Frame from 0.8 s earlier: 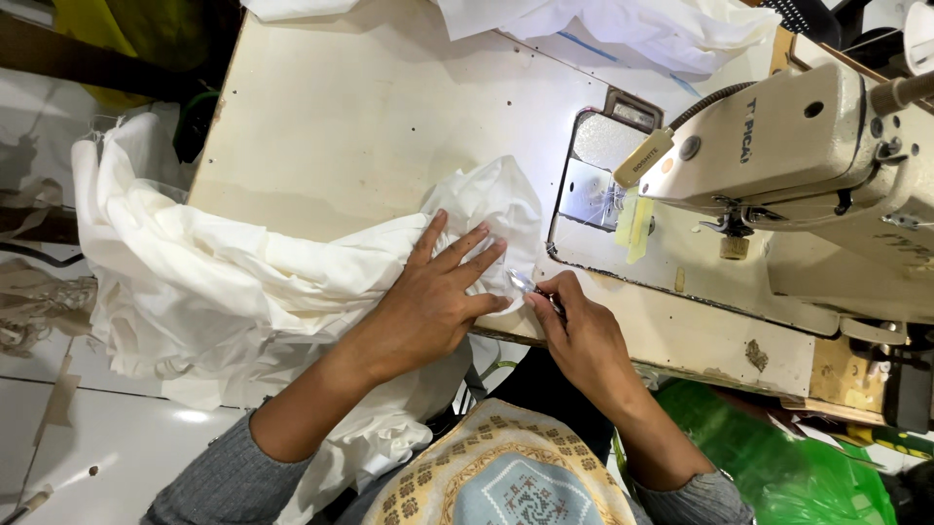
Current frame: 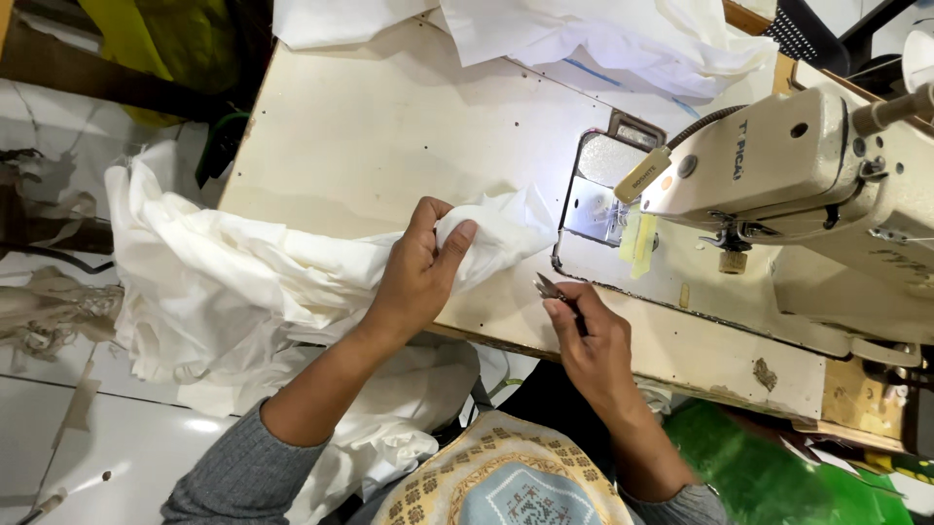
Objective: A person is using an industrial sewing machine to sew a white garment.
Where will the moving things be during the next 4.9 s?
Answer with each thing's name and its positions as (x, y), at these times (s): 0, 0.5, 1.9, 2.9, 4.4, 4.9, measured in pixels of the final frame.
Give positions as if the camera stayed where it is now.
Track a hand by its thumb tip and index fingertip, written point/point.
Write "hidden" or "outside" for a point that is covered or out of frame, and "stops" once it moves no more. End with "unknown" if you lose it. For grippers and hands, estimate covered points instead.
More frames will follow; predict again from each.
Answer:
white garment: (306, 277) (305, 277) (310, 279) (318, 281) (299, 301) (426, 333)
metal thread snips: (556, 293) (537, 279) (673, 285) (572, 309) (621, 287) (634, 290)
left hand: (466, 230)/(460, 232) (463, 224)/(458, 232) (496, 261)/(482, 255) (515, 269)/(500, 271) (538, 321)/(528, 305) (344, 383)/(334, 253)
right hand: (553, 302)/(550, 293) (526, 283)/(531, 283) (613, 319)/(625, 329) (548, 302)/(544, 259) (607, 294)/(629, 262) unknown

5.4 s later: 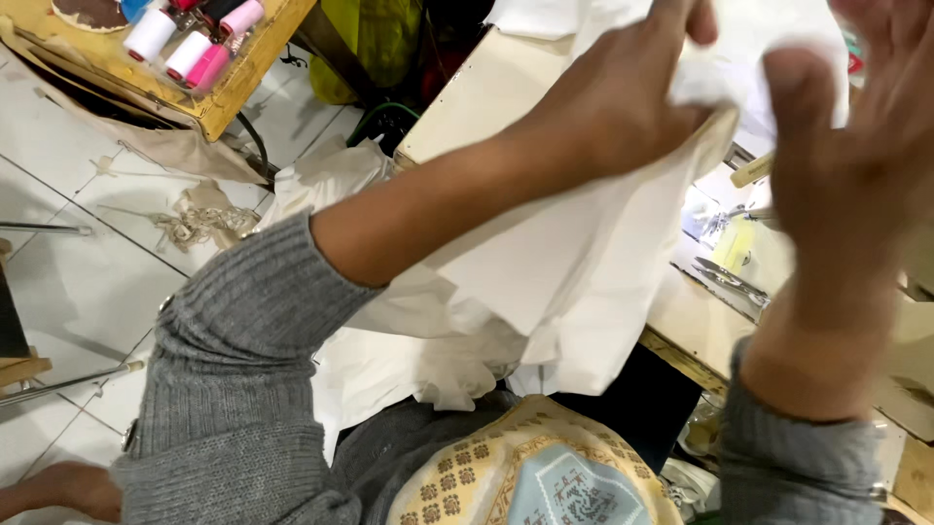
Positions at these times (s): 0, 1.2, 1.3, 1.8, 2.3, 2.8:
white garment: (547, 262) (665, 323) (670, 317) (545, 237) (541, 235) (583, 211)
left hand: (720, 109)/(700, 46) (642, 234)/(673, 216) (675, 210)/(677, 196) (552, 18)/(503, 46) outside/(473, 32) (535, 18)/(493, 34)
right hand: (799, 59)/outside (838, 377)/outside (771, 414)/(812, 378) (695, 399)/(675, 377) (692, 304)/(686, 285) outside/(900, 265)

